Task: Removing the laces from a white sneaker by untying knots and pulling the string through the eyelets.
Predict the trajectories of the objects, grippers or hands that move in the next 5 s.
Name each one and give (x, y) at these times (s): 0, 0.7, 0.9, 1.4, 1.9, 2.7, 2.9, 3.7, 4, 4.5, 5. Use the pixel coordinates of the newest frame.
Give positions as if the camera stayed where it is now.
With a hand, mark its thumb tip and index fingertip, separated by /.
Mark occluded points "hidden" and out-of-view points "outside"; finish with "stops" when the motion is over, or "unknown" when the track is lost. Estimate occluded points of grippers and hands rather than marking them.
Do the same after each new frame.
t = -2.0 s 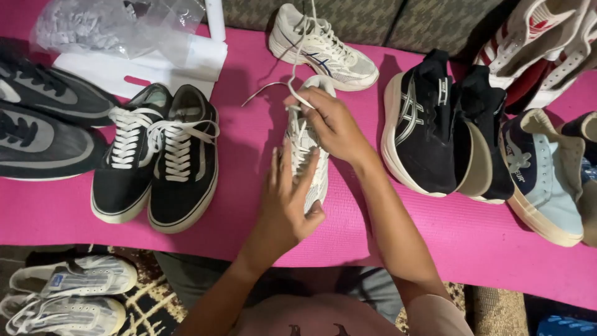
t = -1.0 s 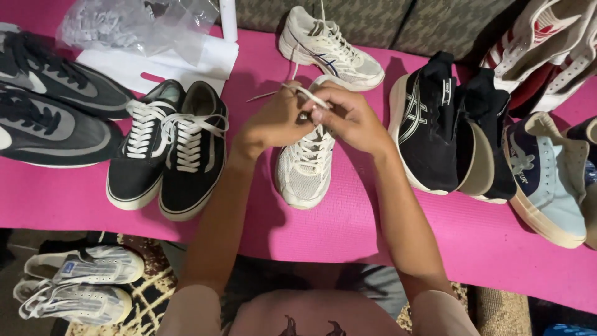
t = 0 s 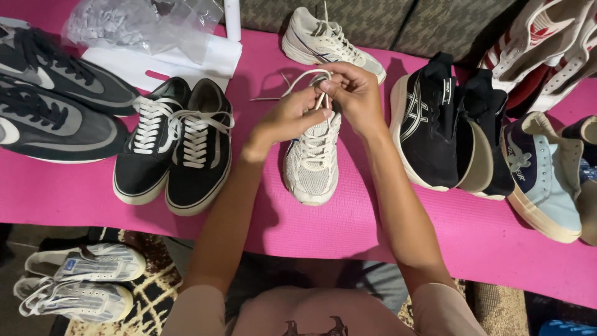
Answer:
white mesh ASICS sneaker: (313, 145) (308, 141) (306, 138) (308, 136) (309, 129) (313, 132) (314, 131) (318, 128) (314, 129) (317, 133) (317, 136)
white shoelace: (319, 95) (320, 88) (318, 86) (318, 82) (298, 104) (302, 102) (304, 99) (304, 101) (303, 100) (310, 96) (313, 101)
left hand: (329, 114)/(336, 98) (329, 99)/(323, 103) (324, 97)/(323, 96) (324, 80)/(322, 78) (319, 180)/(325, 128) (333, 171)/(300, 129) (322, 172)/(297, 131) (331, 178)/(309, 129) (324, 181)/(317, 128) (318, 124)/(305, 94) (311, 108)/(312, 96)
right hand: (320, 84)/(322, 64) (305, 119)/(305, 87) (299, 118)/(300, 93) (313, 93)/(297, 110) (308, 104)/(316, 104) (310, 81)/(313, 91) (307, 78)/(319, 85) (316, 107)/(324, 93) (312, 105)/(323, 94) (311, 100)/(306, 87) (323, 101)/(319, 88)

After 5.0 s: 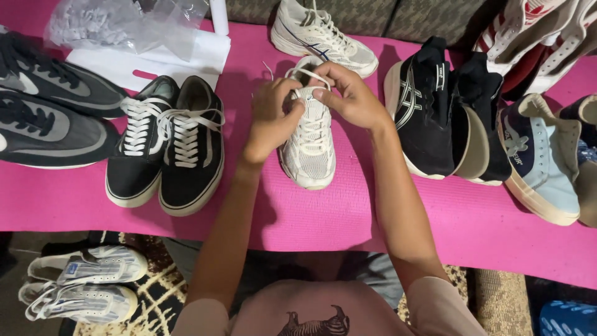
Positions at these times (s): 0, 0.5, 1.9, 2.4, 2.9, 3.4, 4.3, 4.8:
white mesh ASICS sneaker: (309, 129) (308, 127) (310, 127) (314, 124) (313, 125) (314, 125) (310, 121) (309, 115)
white shoelace: (303, 93) (301, 90) (287, 118) (295, 107) (297, 126) (304, 121) (333, 91) (362, 92)
left hand: (302, 101)/(302, 88) (301, 89)/(305, 82) (259, 151)/(263, 146) (301, 114)/(296, 102) (282, 160)/(287, 156) (310, 97)/(307, 61) (315, 44)/(324, 61) (325, 84)/(326, 84)
right hand: (313, 93)/(309, 80) (316, 92)/(305, 70) (309, 85)/(311, 71) (311, 85)/(311, 67) (311, 86)/(311, 68) (311, 86)/(310, 73) (370, 74)/(359, 83) (495, 67)/(480, 66)

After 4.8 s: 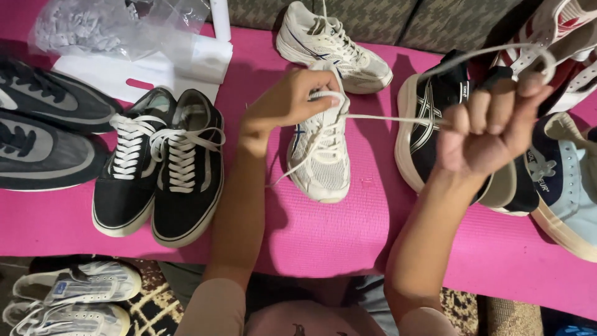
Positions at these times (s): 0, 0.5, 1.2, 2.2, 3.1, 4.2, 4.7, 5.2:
white mesh ASICS sneaker: (319, 138) (321, 135) (325, 134) stops
white shoelace: (382, 118) (360, 129) (321, 116) (359, 120) (374, 166) (334, 141) (330, 138) (333, 133)
left hand: (337, 102)/(338, 101) (339, 101)/(353, 99) (318, 50)/(322, 82) (347, 131)/(357, 127) (382, 195)/(389, 171) (332, 101)/(332, 101) (321, 95)/(338, 83) (315, 119)/(334, 95)
right hand: (543, 97)/(529, 98) (445, 78)/(424, 83) (341, 115)/(318, 102) (431, 100)/(411, 110) (390, 10)/(370, 24) (330, 110)/(332, 110) (328, 113)/(330, 110) (342, 109)/(336, 106)

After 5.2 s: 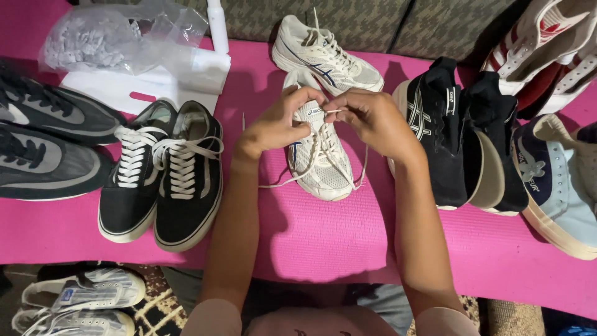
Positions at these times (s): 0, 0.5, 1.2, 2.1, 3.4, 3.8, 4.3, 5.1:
white shoelace: (324, 140) (324, 141) (320, 143) (318, 141) (312, 141) (312, 138) (316, 133) (301, 128)
left hand: (307, 127)/(325, 104) (311, 129)/(324, 100) (313, 124)/(320, 117) (313, 117)/(322, 110) (297, 116)/(292, 114) (303, 123)/(301, 123) (283, 104)/(286, 105) (258, 124)/(253, 139)
right hand: (332, 118)/(326, 114) (325, 119)/(324, 118) (330, 123)/(329, 119) (326, 131)/(326, 124) (316, 129)/(309, 126) (318, 127)/(315, 120) (329, 134)/(327, 122) (334, 105)/(330, 104)

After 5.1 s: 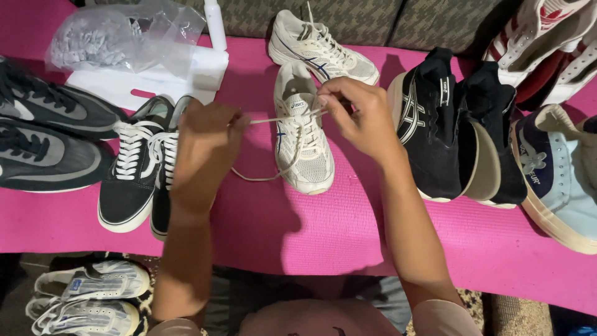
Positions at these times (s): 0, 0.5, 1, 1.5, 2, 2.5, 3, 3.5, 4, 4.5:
white mesh ASICS sneaker: (302, 131) (302, 132) (313, 137) (319, 145) (316, 143) (313, 141) (313, 139) (316, 139) stops
white shoelace: (289, 120) (262, 112) (263, 109) (310, 132) (308, 134) (304, 132) (303, 132) (302, 126) stops
left hand: (246, 116)/(242, 132) (101, 63)/(113, 78) (71, 68)/(92, 71) (318, 135)/(314, 125) (308, 122)/(307, 127) (305, 119)/(298, 121) (300, 116)/(296, 125) (288, 106)/(289, 122) (290, 105)/(295, 115) (285, 107)/(297, 106)
right hand: (321, 96)/(317, 95) (304, 94)/(298, 89) (314, 94)/(317, 105) (317, 110)/(316, 111) (319, 107)/(319, 107) (315, 103)/(313, 108) (308, 109)/(308, 99) (317, 101)/(308, 101) (314, 103)/(313, 113) (334, 127)/(315, 118)

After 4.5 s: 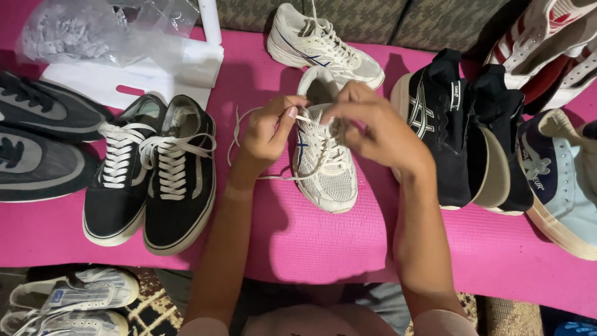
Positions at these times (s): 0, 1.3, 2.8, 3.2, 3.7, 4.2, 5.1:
white shoelace: (311, 127) (320, 110) (339, 112) (335, 102) (330, 105) (328, 99) (337, 106)
left hand: (292, 111)/(304, 110) (325, 136)/(322, 127) (327, 106)/(331, 116) (326, 95)/(324, 114) (322, 96)/(320, 120) (303, 111)/(305, 125) (326, 99)/(326, 125)
right hand: (343, 132)/(324, 123) (350, 89)/(351, 81) (384, 94)/(372, 53) (350, 92)/(339, 92) (341, 108)/(332, 97) (360, 82)/(354, 77) (351, 103)/(343, 86)

